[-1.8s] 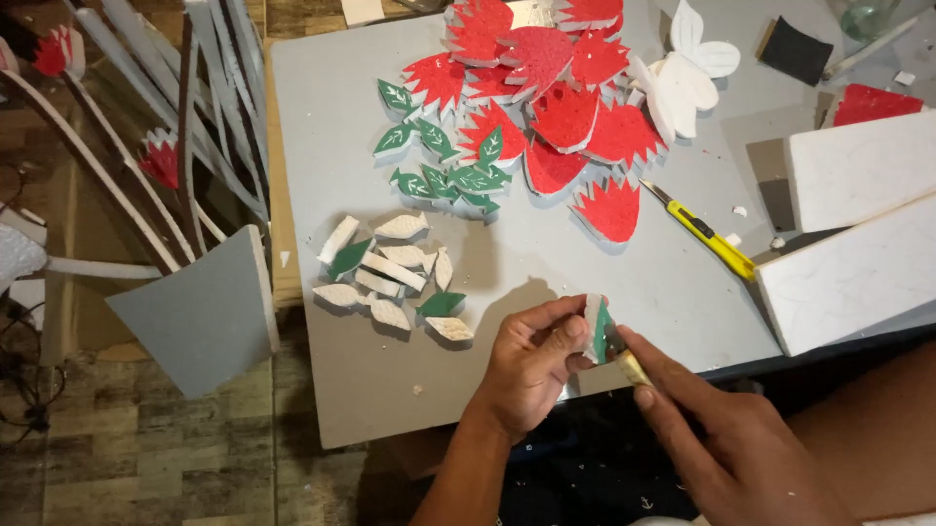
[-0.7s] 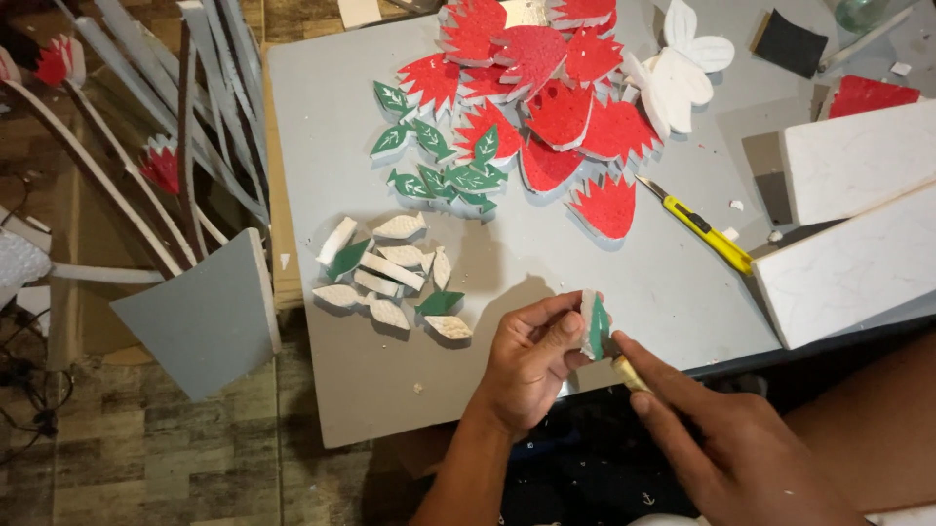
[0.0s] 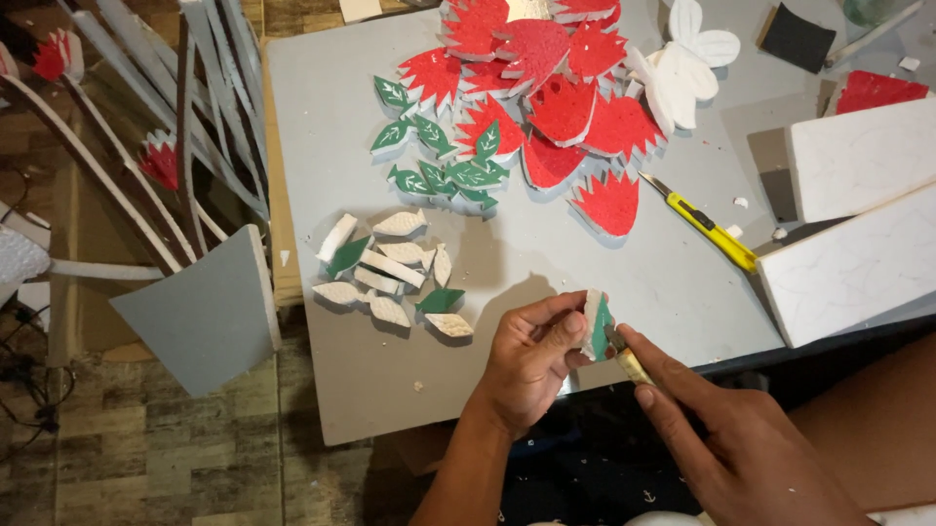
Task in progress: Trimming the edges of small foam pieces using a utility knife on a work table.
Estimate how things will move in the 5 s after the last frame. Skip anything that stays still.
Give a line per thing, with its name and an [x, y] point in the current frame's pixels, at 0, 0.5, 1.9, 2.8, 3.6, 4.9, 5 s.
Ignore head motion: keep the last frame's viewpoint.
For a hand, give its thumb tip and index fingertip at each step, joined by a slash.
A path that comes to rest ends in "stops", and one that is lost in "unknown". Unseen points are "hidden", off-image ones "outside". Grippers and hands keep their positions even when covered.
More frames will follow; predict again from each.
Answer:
right hand: [648, 400]/[619, 323] [650, 412]/[620, 337] [654, 406]/[623, 330] [665, 394]/[634, 317] [663, 385]/[630, 308] [658, 414]/[641, 327] [650, 414]/[638, 328]

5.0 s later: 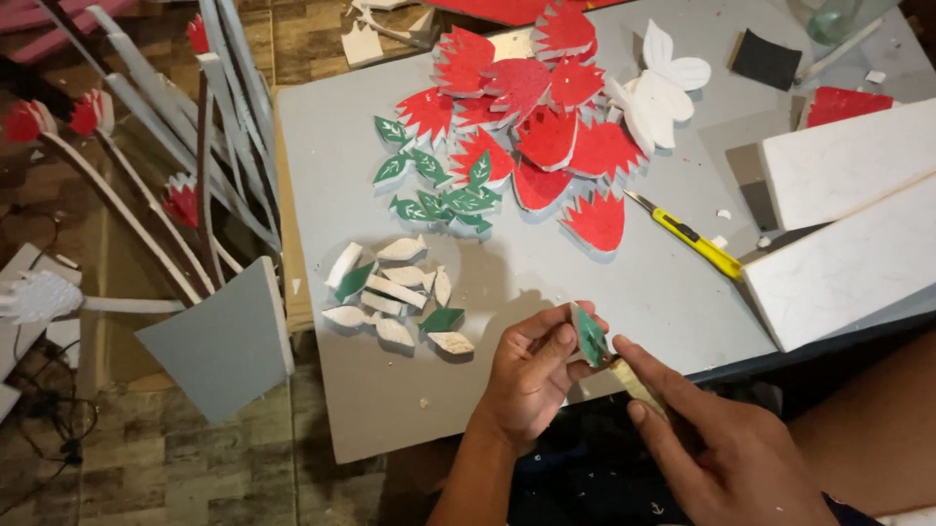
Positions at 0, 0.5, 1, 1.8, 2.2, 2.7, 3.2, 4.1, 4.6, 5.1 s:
green foam leaf: [588, 335] [587, 340] [587, 342] [589, 344] [586, 344] [589, 345] [585, 314] [597, 274] stops
cream-handled utility knife: [629, 380] [621, 381] [622, 386] [621, 386] [631, 390] [627, 378] [624, 330] [626, 298] [623, 295] [632, 302]
left hand: [571, 331]/[589, 310] [571, 336]/[592, 315] [573, 337]/[592, 320] [574, 339]/[593, 323] [569, 337]/[593, 319] [572, 338]/[594, 316] [567, 305]/[581, 288] [580, 269]/[595, 254] stops
right hand: [639, 418]/[623, 336] [634, 419]/[612, 336] [636, 419]/[610, 341] [637, 423]/[611, 340] [654, 421]/[614, 351] [644, 404]/[601, 336] [637, 352]/[596, 305] [636, 315]/[609, 273] [633, 311]/[608, 270] [643, 324]/[615, 276]

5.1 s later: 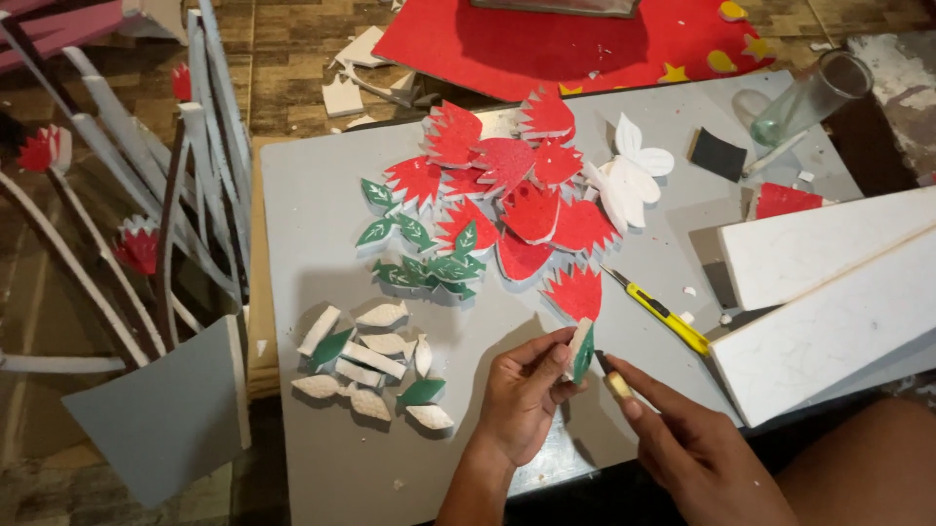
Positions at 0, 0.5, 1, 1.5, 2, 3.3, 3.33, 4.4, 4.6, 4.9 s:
right hand: [631, 408]/[600, 356] [620, 402]/[594, 354] [612, 407]/[594, 355] [629, 406]/[598, 355] [621, 406]/[594, 354] [621, 411]/[601, 355] [622, 412]/[602, 355] [622, 403]/[592, 359] stops

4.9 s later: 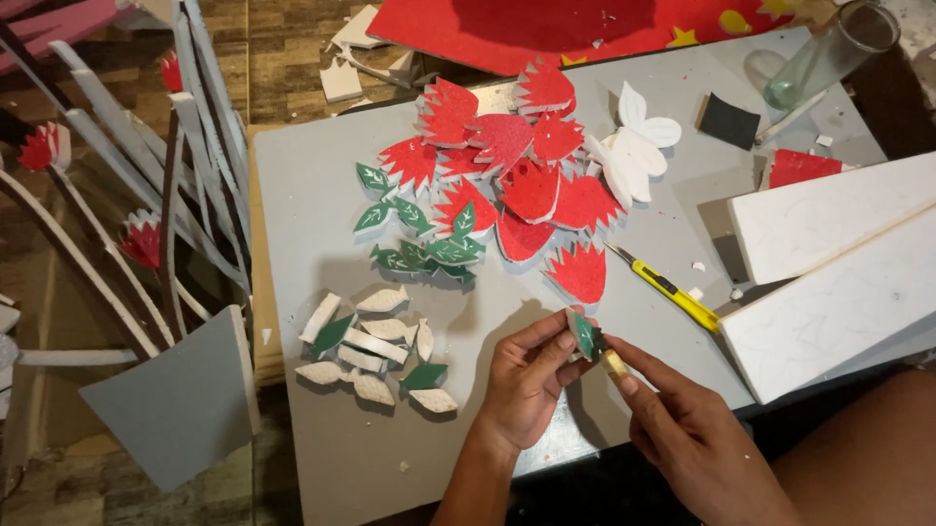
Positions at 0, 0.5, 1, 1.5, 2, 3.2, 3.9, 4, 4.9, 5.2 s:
right hand: [622, 382]/[592, 338] [624, 389]/[595, 337] [630, 384]/[600, 335] [626, 393]/[597, 339] [639, 390]/[606, 340] [624, 386]/[596, 336] [626, 386]/[597, 341] [628, 389]/[596, 343] [637, 394]/[602, 348] [637, 389]/[600, 341]

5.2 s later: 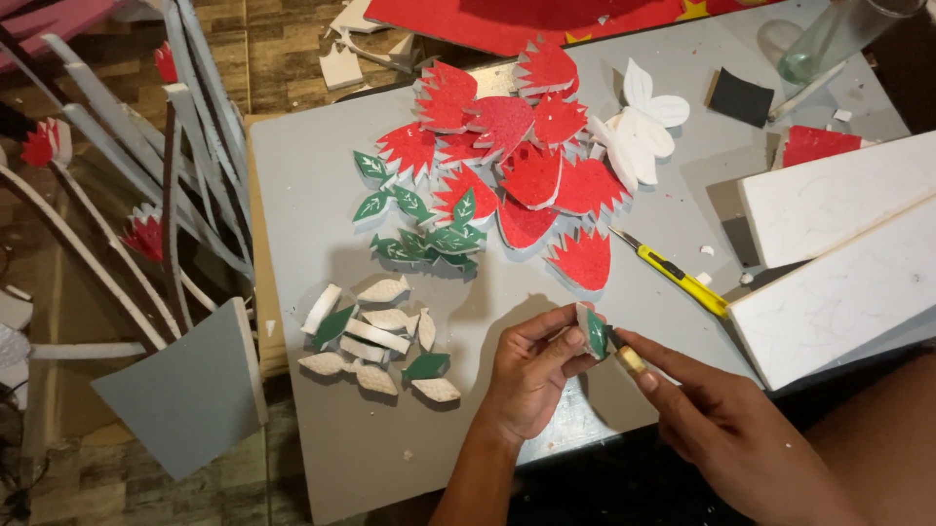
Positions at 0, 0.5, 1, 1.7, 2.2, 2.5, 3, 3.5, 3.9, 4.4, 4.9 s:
right hand: [642, 379]/[604, 330] [635, 377]/[600, 327] [643, 375]/[609, 328] [641, 383]/[608, 329] [656, 381]/[622, 330] [641, 379]/[605, 332] [639, 376]/[602, 333] [648, 406]/[614, 339] [654, 382]/[622, 335] [630, 383]/[606, 332] [638, 382]/[610, 339]

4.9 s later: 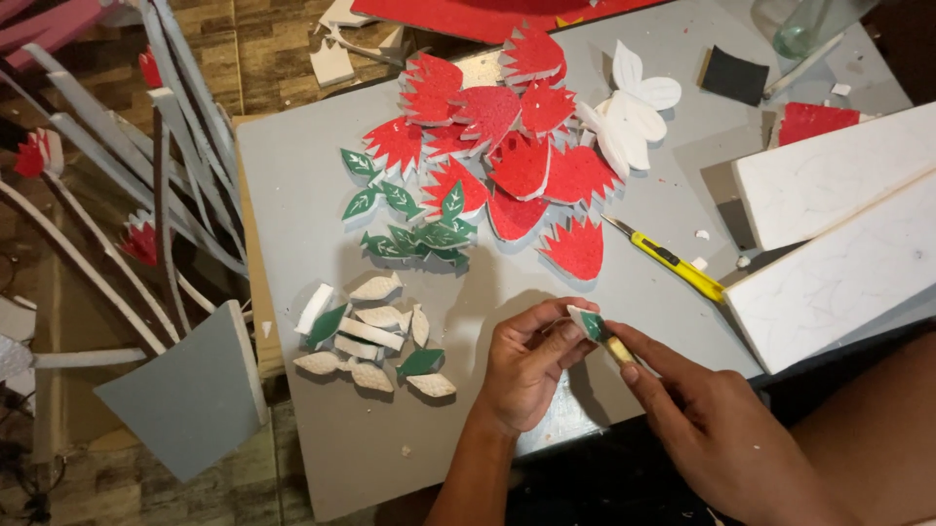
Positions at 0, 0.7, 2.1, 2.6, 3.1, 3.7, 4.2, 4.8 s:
cream-handled utility knife: [619, 351] [644, 386] [612, 371] [616, 373] [619, 376] [618, 377] [618, 375] [623, 370]
right hand: [631, 372]/[603, 328] [654, 416]/[610, 336] [617, 396]/[604, 339] [622, 400]/[603, 342] [627, 399]/[603, 343] [623, 402]/[602, 343] [624, 399]/[601, 345] [635, 389]/[595, 346]

